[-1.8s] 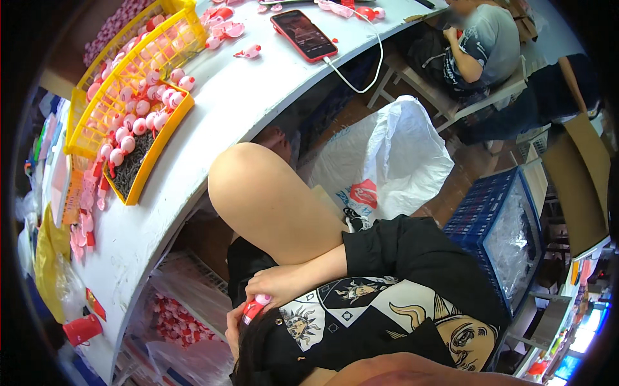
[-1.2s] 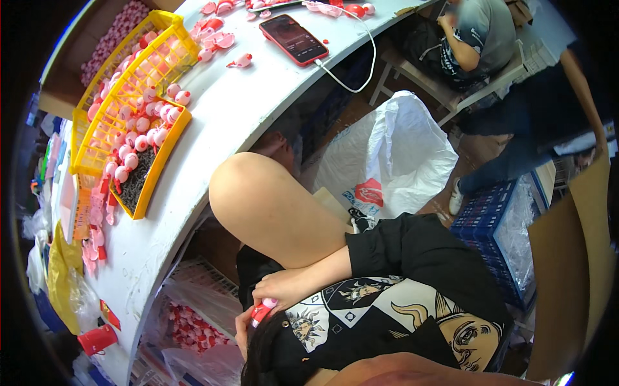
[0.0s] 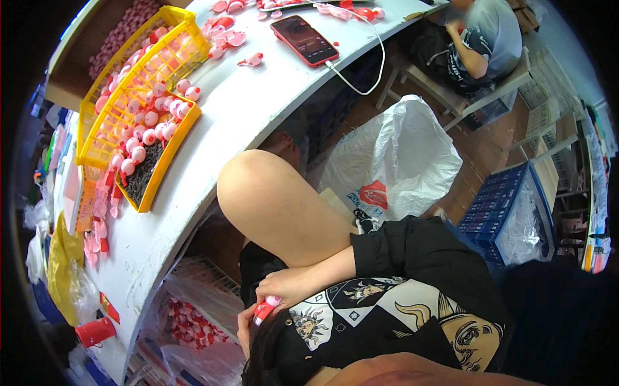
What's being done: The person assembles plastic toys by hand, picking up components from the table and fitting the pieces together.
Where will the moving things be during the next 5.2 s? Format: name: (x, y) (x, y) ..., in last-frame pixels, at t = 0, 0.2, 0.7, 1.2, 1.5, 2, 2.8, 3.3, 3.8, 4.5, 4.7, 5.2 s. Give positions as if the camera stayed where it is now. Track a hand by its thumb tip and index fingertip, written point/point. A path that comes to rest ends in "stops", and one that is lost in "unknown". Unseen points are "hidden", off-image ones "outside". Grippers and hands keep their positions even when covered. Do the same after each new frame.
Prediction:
pink pig toy with red dress: (266, 308) (266, 308) (267, 307) (267, 308) (267, 307) (265, 308) (267, 308) (267, 307) (270, 309) (275, 313) (273, 312) (246, 285)

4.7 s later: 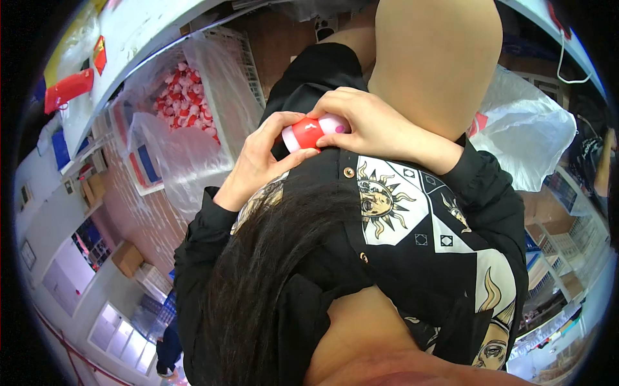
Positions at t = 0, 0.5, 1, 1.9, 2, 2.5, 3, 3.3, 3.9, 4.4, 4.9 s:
pink pig toy with red dress: (313, 131) (317, 78) (332, 80) (325, 84) (326, 87) (331, 93) (325, 91) (328, 90) (326, 90) (330, 93) (323, 98)
left hand: (314, 151)/(303, 121) (301, 97)/(304, 84) (327, 114)/(328, 84) (330, 120)/(326, 86) (330, 122)/(326, 88) (331, 127)/(333, 96) (327, 128)/(329, 94) (330, 131)/(332, 96) (330, 127)/(331, 92) (337, 117)/(333, 88) (327, 118)/(321, 89)
right hand: (325, 140)/(318, 114) (338, 34)/(305, 44) (355, 35)/(319, 46) (325, 71)/(315, 46) (327, 72)/(316, 44) (317, 96)/(311, 57) (317, 87)/(308, 48) (309, 106)/(306, 53) (313, 100)/(310, 51) (329, 58)/(314, 61) (317, 66)/(304, 68)

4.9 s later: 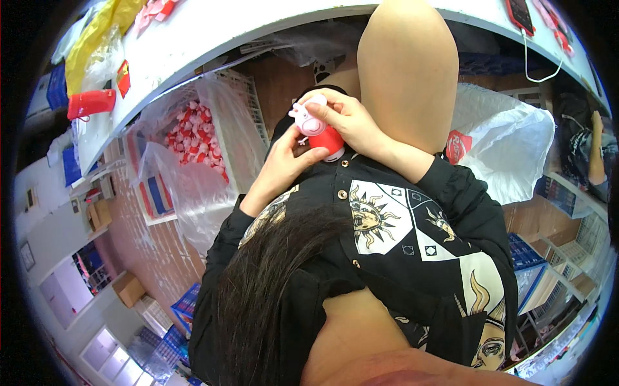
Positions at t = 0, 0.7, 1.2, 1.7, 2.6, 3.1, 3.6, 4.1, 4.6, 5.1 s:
pink pig toy with red dress: (318, 130) (298, 159) (305, 170) (295, 165) (309, 158) (307, 159) (307, 160) (303, 142) (296, 123) (299, 98)
left hand: (322, 148)/(317, 124) (288, 167)/(285, 147) (308, 180)/(298, 161) (309, 170)/(296, 156) (318, 171)/(301, 152) (320, 168)/(302, 157) (320, 169)/(303, 154) (299, 164)/(283, 131) (275, 103)/(284, 95) (258, 92)/(284, 86)
right hand: (312, 103)/(301, 105) (316, 170)/(309, 141) (319, 176)/(308, 152) (286, 148)/(292, 140) (310, 114)/(314, 134) (299, 122)/(308, 135) (302, 121)/(311, 135) (321, 95)/(315, 115) (300, 106)/(297, 118) (299, 111)/(297, 96)

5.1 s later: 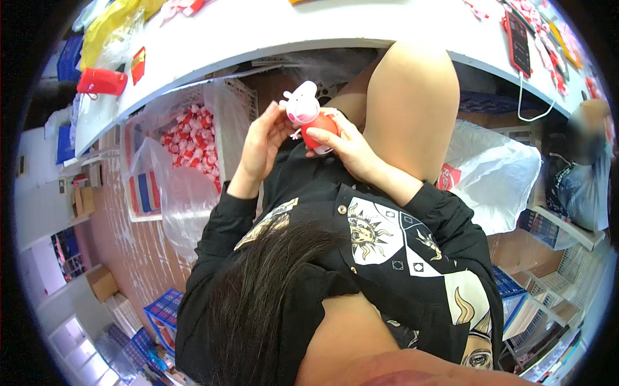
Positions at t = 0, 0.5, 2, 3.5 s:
pink pig toy with red dress: (310, 118) (335, 77) hidden hidden
left hand: (274, 106)/(297, 105) (330, 109)/(319, 79) outside (265, 15)/(257, 26)
right hand: (311, 131)/(308, 116) (359, 86)/(334, 70) (352, 73)/(324, 59) outside

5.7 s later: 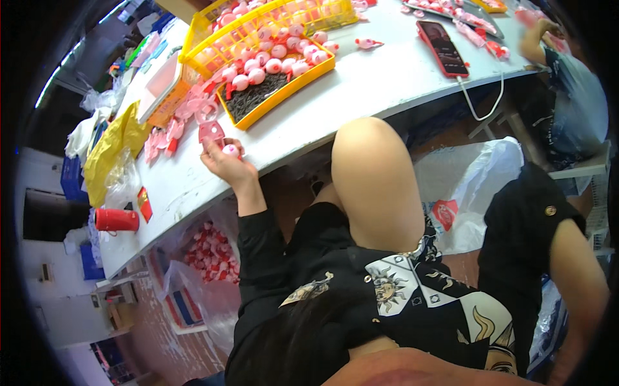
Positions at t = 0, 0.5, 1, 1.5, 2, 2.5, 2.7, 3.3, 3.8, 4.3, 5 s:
pink pig-shaped half shell: (209, 125) (213, 113) (226, 92) (218, 115) (288, 116) (338, 95) (328, 102) (317, 111) (313, 112) (315, 111) (310, 114)
pink face ball with red stem: (231, 152) (233, 145) (243, 130) (245, 157) (310, 175) hidden hidden hidden hidden hidden hidden
left hand: (204, 140)/(213, 140) (207, 129)/(215, 131) (216, 112)/(223, 116) (210, 135)/(224, 137) (284, 141)/(298, 141) (234, 81)/(235, 75) (252, 68)/(250, 63) (269, 41)/(266, 37) (299, 42)/(291, 38) (224, 48)/(216, 47) (222, 83)/(212, 82)

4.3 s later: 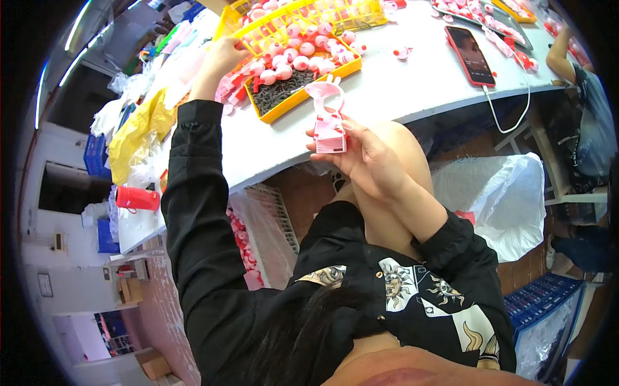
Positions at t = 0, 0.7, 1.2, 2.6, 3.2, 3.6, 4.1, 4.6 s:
pink pig-shaped half shell: (328, 118) (323, 120) (316, 142) (315, 154) (314, 151) (315, 147) (317, 149) (318, 144)
pink face ball with red stem: hidden hidden (249, 138) (278, 169) (277, 177) (268, 171) (262, 158) (256, 146)
small red plastic lever: hidden hidden (279, 127) (315, 158) (314, 159) (314, 153) (318, 153) (321, 153)
left hand: (250, 52)/(243, 51) (248, 86)/(240, 84) (277, 125)/(275, 117) (301, 164)/(307, 152) (301, 167)/(308, 156) (295, 160)/(300, 147) (312, 165)/(317, 155) (259, 144)/(256, 117)
right hand: (347, 121)/(321, 113) (342, 121)/(315, 116) (330, 138)/(307, 139) (333, 146)/(307, 151) (335, 144)/(310, 149) stops

